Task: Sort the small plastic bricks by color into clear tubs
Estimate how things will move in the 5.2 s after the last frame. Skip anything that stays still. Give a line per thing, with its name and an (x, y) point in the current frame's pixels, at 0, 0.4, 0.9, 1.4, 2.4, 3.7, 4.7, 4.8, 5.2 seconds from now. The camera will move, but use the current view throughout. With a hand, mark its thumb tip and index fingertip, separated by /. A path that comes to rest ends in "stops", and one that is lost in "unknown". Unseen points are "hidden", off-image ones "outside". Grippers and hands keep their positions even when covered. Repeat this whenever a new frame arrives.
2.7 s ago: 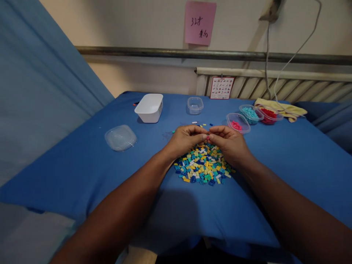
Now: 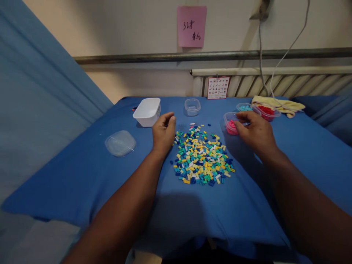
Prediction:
pile of mixed-color plastic bricks: (202, 156) (202, 156) (202, 156) (202, 156) (202, 156) (204, 163) (203, 163) (202, 162) (191, 158)
clear tub of pink bricks: (233, 124) (233, 124) (233, 124) (233, 124) (231, 122) (228, 116) stops
left hand: (175, 118)/(175, 114) (175, 120)/(177, 119) (176, 121)/(179, 120) (186, 126)/(187, 122) (192, 124)/(191, 124) (224, 145)/(221, 148) (204, 151)/(204, 140) (201, 151)/(205, 141) (185, 133)/(190, 128)
right hand: (234, 122)/(234, 117) (198, 126)/(191, 126) (195, 130)/(189, 129) (235, 123)/(230, 120) (229, 131)/(229, 127) (230, 131)/(223, 126) (200, 173)/(198, 144) (198, 171)/(198, 143) (185, 144)/(184, 132)

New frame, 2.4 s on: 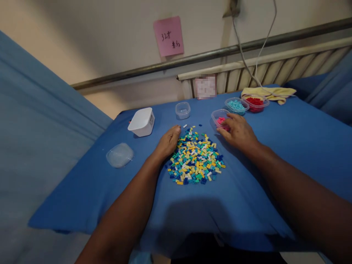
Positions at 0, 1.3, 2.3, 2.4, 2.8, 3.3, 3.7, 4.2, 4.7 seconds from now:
pile of mixed-color plastic bricks: (195, 158) (198, 163) (197, 163) (197, 162) (187, 160) (189, 158) stops
clear tub of pink bricks: (221, 120) (219, 113) stops
left hand: (182, 128)/(184, 127) (214, 144)/(213, 146) (197, 152)/(198, 140) (194, 152)/(198, 141) (176, 138)/(182, 132) (199, 154)/(199, 139) (215, 184)/(209, 149) (191, 177)/(181, 151) (187, 175)/(177, 154)
right hand: (220, 128)/(220, 124) (222, 128)/(215, 124) (195, 173)/(192, 145) (193, 172)/(192, 145) (180, 147)/(179, 136) (194, 158)/(186, 144) (210, 172)/(199, 155) (219, 163)/(205, 154) (212, 178)/(197, 169)

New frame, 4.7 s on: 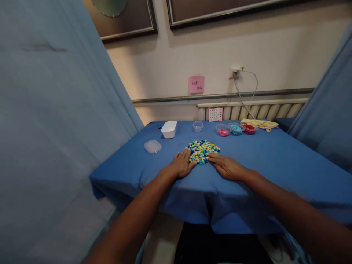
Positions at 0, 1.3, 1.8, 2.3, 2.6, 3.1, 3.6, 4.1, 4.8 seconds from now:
clear plastic tub: (198, 126) (198, 126) (198, 126) (198, 126) (198, 126) (198, 126) (214, 131) (221, 134) (221, 134)
right hand: (215, 166)/(205, 160) (214, 148)/(208, 142) (216, 147)/(212, 145) (214, 145)/(210, 145) (216, 145)/(212, 143) (200, 132)/(197, 126) (220, 137)/(216, 136) (225, 146)/(218, 145) (212, 155)/(207, 155)

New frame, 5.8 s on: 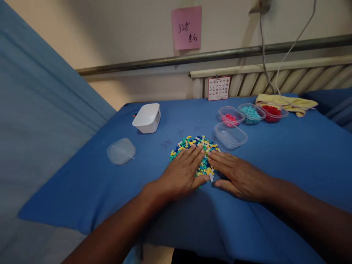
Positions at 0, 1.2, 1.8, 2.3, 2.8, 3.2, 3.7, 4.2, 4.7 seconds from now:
left hand: (210, 178)/(204, 152) (229, 184)/(221, 155) (214, 170)/(207, 147) (211, 164)/(204, 145) (176, 126)/(179, 124) (171, 129)/(176, 132) (176, 132)/(179, 132) (174, 133)/(178, 131) (180, 144)/(184, 141)
right hand: (215, 183)/(206, 163) (231, 159)/(220, 153) (226, 164)/(215, 158) (224, 170)/(218, 168) (222, 172)/(221, 172) (223, 175)/(221, 177) (223, 173)/(218, 170) (224, 174)/(220, 176) (226, 175)/(219, 174)

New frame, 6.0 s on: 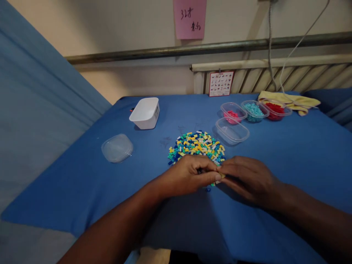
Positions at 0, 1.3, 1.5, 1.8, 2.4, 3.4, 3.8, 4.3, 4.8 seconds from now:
small yellow brick: hidden hidden hidden hidden (218, 152) (212, 156) (213, 159) (236, 129) (228, 138)
left hand: (221, 177)/(220, 180) (178, 131)/(178, 138) (180, 132)/(180, 138) (182, 133)/(182, 139) (188, 136)/(188, 140) (216, 155)/(211, 154) (216, 157)/(213, 157) (198, 138)/(196, 136) (191, 136)/(191, 135)
right hand: (223, 179)/(216, 174) (222, 152)/(216, 147) (222, 152)/(216, 148) (222, 154)/(218, 153) (222, 152)/(218, 153) (212, 158)/(212, 156) (212, 160)/(212, 158) (239, 130)/(236, 124) (219, 156)/(216, 159)

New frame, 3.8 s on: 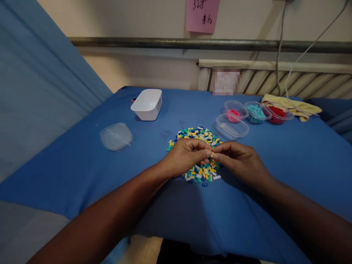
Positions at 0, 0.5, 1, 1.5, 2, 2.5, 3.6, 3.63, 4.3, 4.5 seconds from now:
small yellow brick: (212, 155) (238, 128) (229, 136) stops
left hand: (216, 153)/(212, 154) (199, 133)/(197, 132) (192, 131)/(192, 131) (194, 136)/(195, 135) (215, 154)/(213, 151) (216, 151)/(213, 148) (218, 153)/(213, 147) stops
right hand: (212, 156)/(212, 154) (240, 129)/(237, 123) (217, 154)/(214, 156) (225, 158)/(224, 161) (219, 154)/(218, 155) (213, 154)/(217, 153) (216, 156)/(214, 153) stops

